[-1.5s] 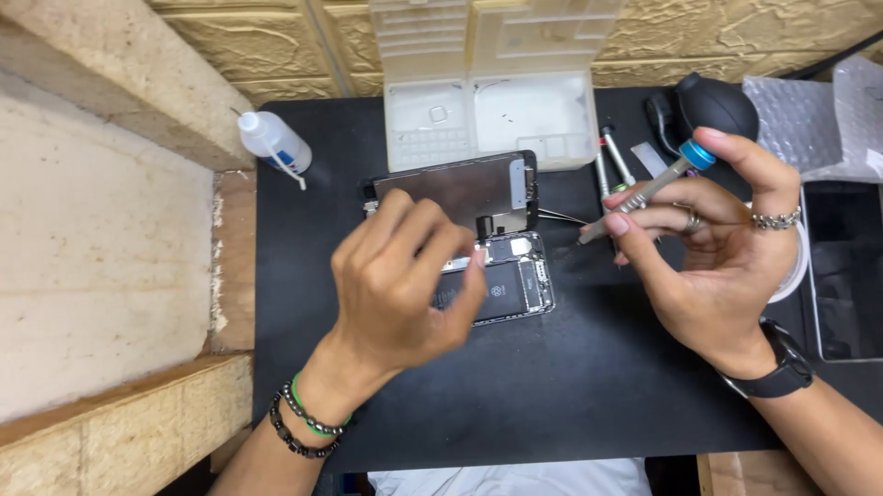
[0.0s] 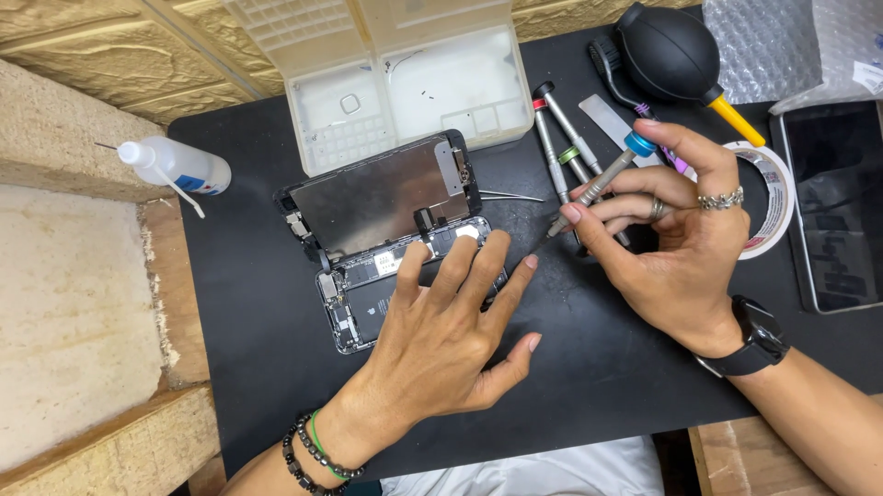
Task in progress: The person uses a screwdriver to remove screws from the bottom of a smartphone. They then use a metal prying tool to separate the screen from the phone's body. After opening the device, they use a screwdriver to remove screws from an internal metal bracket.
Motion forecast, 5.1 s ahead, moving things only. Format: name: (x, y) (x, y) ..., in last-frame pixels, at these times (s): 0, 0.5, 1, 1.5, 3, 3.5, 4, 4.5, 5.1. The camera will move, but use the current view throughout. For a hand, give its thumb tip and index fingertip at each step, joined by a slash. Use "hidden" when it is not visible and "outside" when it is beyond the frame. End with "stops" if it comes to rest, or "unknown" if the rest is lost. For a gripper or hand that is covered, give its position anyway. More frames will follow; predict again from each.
silver precision screwdriver with blue cap: (596, 187) (626, 177) (626, 179) (518, 187) (522, 165) (587, 201) (589, 233) (582, 236) (581, 236)
left hand: (535, 339)/(527, 261) (527, 334)/(515, 266) (433, 274)/(430, 235) (389, 272)/(375, 236) (388, 264)/(360, 283) (385, 261)/(354, 292) (367, 268)/(386, 250) (337, 256)/(364, 269) (339, 267)/(366, 281)
right hand: (567, 208)/(642, 131) (598, 185)/(694, 116) (596, 187)/(691, 115) (493, 199)/(565, 139) (502, 170)/(573, 116) (578, 212)/(567, 126) (584, 244)/(564, 172) (575, 248)/(558, 172) (574, 243)/(555, 170)

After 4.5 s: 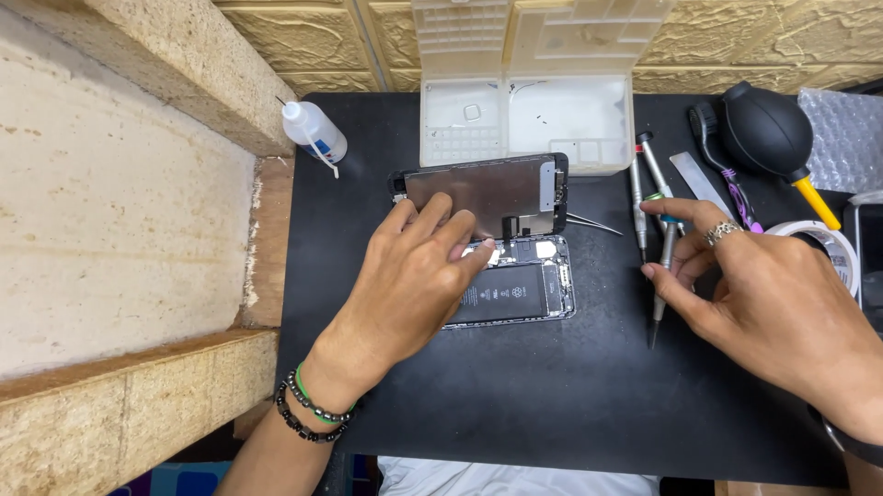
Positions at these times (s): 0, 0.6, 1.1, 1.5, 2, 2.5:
silver precision screwdriver with blue cap: (664, 271) (662, 271) (660, 269) (660, 262) (695, 252) (716, 247)
left hand: (443, 238)/(465, 255) (438, 248)/(463, 266) (476, 246)/(464, 292) (488, 232)/(477, 273) (589, 82)/(568, 119) (539, 71)/(552, 101)
right hand: (655, 280)/(652, 210) (655, 276)/(648, 207) (653, 275)/(647, 207) (653, 268)/(647, 197) (682, 252)/(718, 178) (702, 241)/(756, 191)

